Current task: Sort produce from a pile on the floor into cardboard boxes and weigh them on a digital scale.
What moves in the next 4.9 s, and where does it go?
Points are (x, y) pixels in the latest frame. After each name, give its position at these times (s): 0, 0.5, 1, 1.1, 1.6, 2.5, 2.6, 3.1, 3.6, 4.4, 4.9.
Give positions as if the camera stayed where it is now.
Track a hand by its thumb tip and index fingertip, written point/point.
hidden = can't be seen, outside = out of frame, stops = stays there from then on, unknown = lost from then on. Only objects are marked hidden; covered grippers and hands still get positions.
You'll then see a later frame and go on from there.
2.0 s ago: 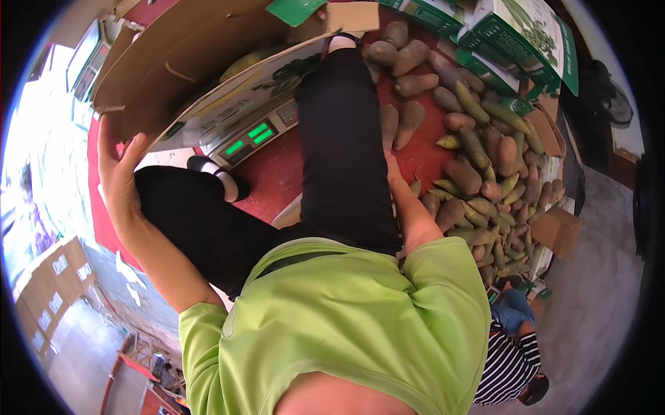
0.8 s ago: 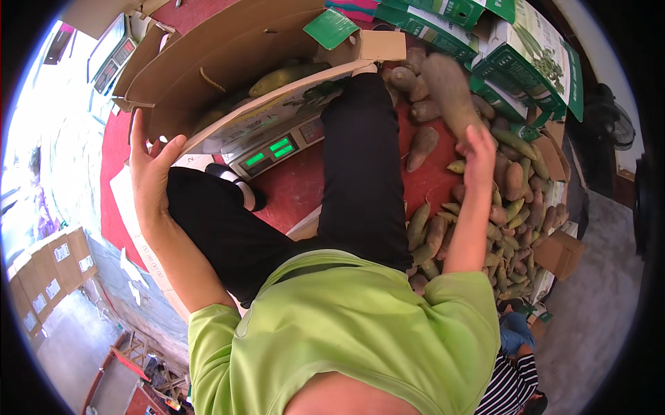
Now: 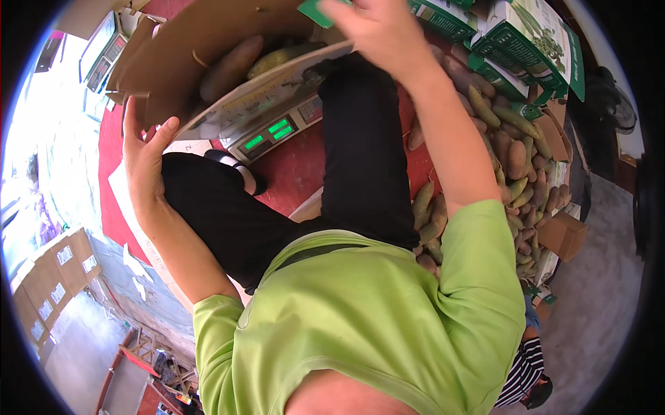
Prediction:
green and white cardboard gift box: (237, 67) (247, 64) (242, 68) (242, 68) (242, 68) (242, 65) (240, 71) (242, 72) (242, 71) (237, 55) (229, 53)
green radish: (422, 204) (422, 204) (421, 203) (422, 204) (422, 199) (275, 15) (256, 34) stops
left hand: (176, 114)/(138, 96) (163, 104)/(132, 95) (153, 111)/(121, 103) (156, 108)/(125, 97) (151, 111)/(122, 100) (165, 110)/(126, 95) (163, 109)/(125, 93) (138, 114)/(111, 103) (103, 140)/(90, 132) (133, 124)/(153, 120) (143, 124)/(158, 117)
right hand: (337, 8)/outside (442, 177)/(445, 173) (415, 198)/(429, 193) (415, 198)/(431, 196) (414, 196)/(432, 192) outside outside outside outside (362, 1)/(353, 5) (351, 0)/(339, 7)

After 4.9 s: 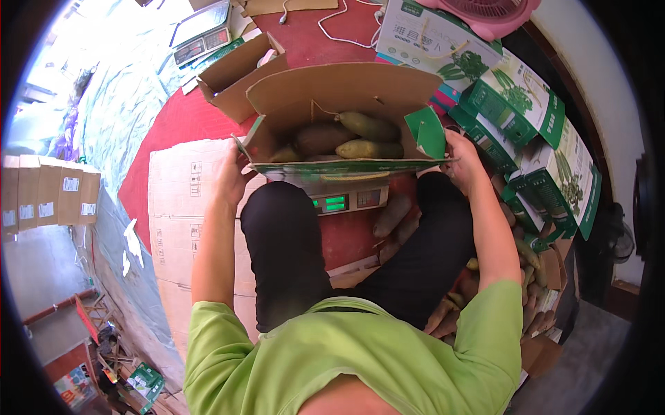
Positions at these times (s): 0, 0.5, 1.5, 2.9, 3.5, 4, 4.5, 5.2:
green and white cardboard gift box: (341, 130) (290, 131) (207, 304) (204, 300) (209, 301) (205, 302) (202, 299) (202, 290)
left hand: (233, 140)/(248, 141) (191, 165)/(202, 161) (162, 320)/(173, 317) (224, 279)/(237, 264) (223, 286)/(232, 267) (243, 278)/(240, 263) (241, 277)/(238, 263) (245, 281)/(242, 264)
right hand: (444, 129)/(431, 128) (401, 99)/(388, 99) (237, 274)/(236, 263) (234, 236)/(230, 229) (232, 248)/(231, 241) (233, 259)/(234, 251) (230, 256)/(230, 248) (212, 233)/(207, 229)

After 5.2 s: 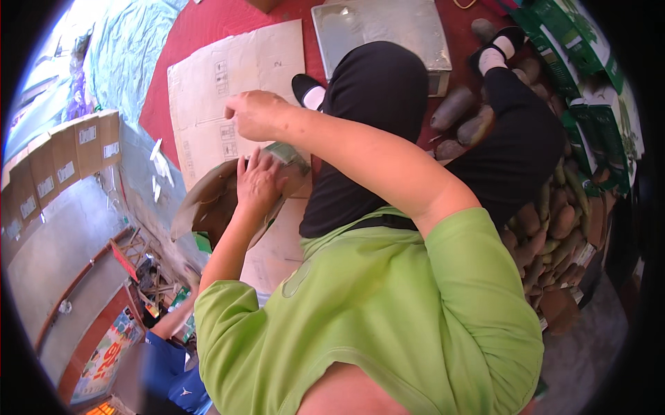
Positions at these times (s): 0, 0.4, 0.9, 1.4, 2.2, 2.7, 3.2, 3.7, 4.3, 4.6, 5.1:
green and white cardboard gift box: (234, 197) (229, 199) (207, 206) stops
green and white cardboard gift box: (605, 130) (605, 130) (605, 130) (619, 131) (632, 163) (618, 196) hidden outside outside outside outside
left hand: (282, 178)/(278, 159) (273, 165)/(266, 144) (316, 43)/(319, 17) (387, 35)/(393, 17) (387, 40)/(395, 23) (380, 48)/(387, 29) (388, 46)/(393, 17) (394, 80)/(400, 24) (369, 16)/outside (310, 2)/outside (310, 13)/(313, 2)
right hand: (238, 122)/(233, 120) outside (569, 126)/(569, 119) (620, 182)/(619, 197) unknown

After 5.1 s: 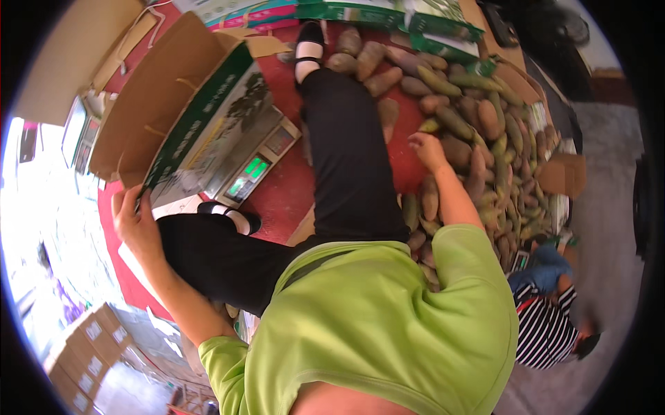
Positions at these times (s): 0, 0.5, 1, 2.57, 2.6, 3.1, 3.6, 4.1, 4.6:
green and white cardboard gift box: (187, 119) (197, 115) (196, 117) (174, 114) (172, 115) (170, 111) (196, 114) (202, 117) (204, 114)
brown radish: (446, 192) (446, 192) (448, 194) (261, 6) (235, 16) (184, 148) hidden hidden hidden
reddish-brown radish: (429, 197) (429, 197) (429, 197) (429, 197) (429, 197) (429, 197) (429, 197) (419, 185) (418, 180)
left hand: (145, 192)/(141, 184) (138, 199)/(132, 186) (146, 195)/(141, 188) (172, 176)/(169, 175) (171, 175)/(169, 174) (173, 176)/(172, 173) (167, 172)/(166, 167) (161, 168)/(156, 165) (158, 173)/(154, 169)
right hand: (411, 146)/(410, 139) (394, 214)/(394, 213) (438, 205)/(442, 207) (306, 13)/outside (277, 17)/(277, 3) (184, 128)/(180, 125) (387, 77)/(384, 68) (420, 212)/(423, 211) (412, 198)/(422, 197)

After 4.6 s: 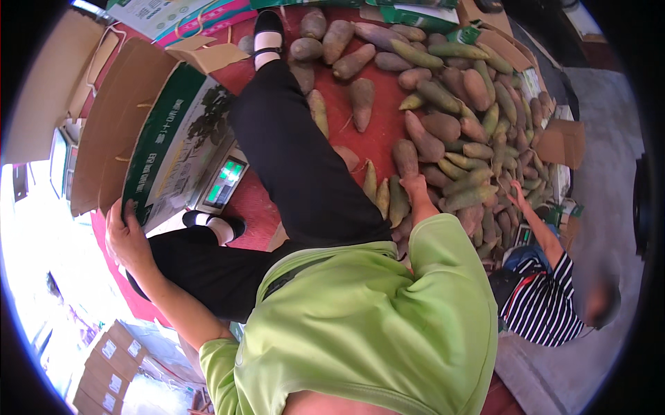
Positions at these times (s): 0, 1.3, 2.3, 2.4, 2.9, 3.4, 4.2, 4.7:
green and white cardboard gift box: (158, 135) (127, 157) (148, 145) (146, 145) (158, 141) (157, 135) (138, 148) (143, 157)
reddish-brown radish: (405, 161) (74, 115) hidden hidden hidden hidden hidden hidden
green radish: (398, 200) (398, 200) (398, 200) (398, 200) (398, 200) (397, 197) (302, 52) (96, 172)
left hand: (126, 203)/(122, 199) (147, 214)/(145, 213) (135, 203)/(131, 200) (132, 206)/(129, 203) (128, 201)/(124, 199) (128, 201)/(124, 198) (135, 199)/(133, 198) (136, 198)/(133, 198)
right hand: (402, 179)/(414, 177) (185, 29)/(201, 16) (368, 77)/(368, 69) (389, 108)/(391, 103) (399, 192)/(405, 185) (390, 197)/(411, 191) (335, 72)/(344, 36) (113, 158)/(90, 144)

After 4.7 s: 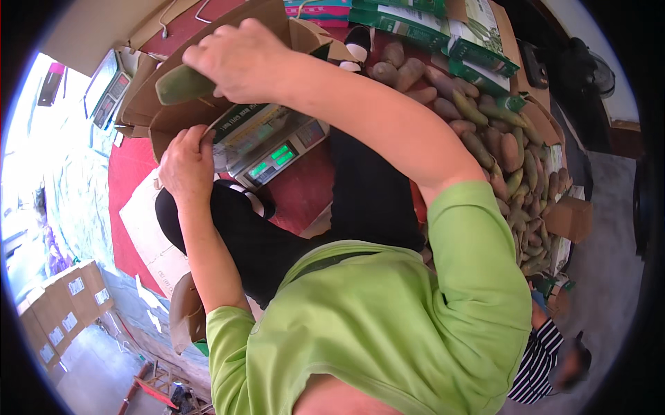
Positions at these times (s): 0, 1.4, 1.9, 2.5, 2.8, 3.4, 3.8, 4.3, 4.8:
green and white cardboard gift box: (234, 99) (243, 87) (246, 88) (220, 90) (218, 92) (239, 93) (247, 90) (253, 90) (242, 85)
yellow-green radish: hidden (398, 207) (411, 183) (434, 135) (428, 21) hidden hidden hidden hidden
small yellow-green radish: (412, 221) (412, 221) (412, 221) (412, 221) (412, 221) (412, 221) (412, 221) (409, 224) (413, 207)
left hand: (209, 132)/(203, 132) (199, 135)/(195, 132) (205, 133)/(202, 130) (214, 147)/(210, 143) (213, 147)/(209, 144) (207, 138)/(203, 135) (199, 137)/(193, 134) (201, 134)/(197, 130) (203, 143)/(202, 135)
right hand: (214, 81)/(198, 55) (395, 201)/(411, 191) (387, 202)/(390, 196) (440, 134)/(446, 119) (471, 32)/(480, 9) (334, 30)/(329, 11) (430, 166)/(433, 161) (401, 227)/(413, 220) (389, 211)/(397, 197)

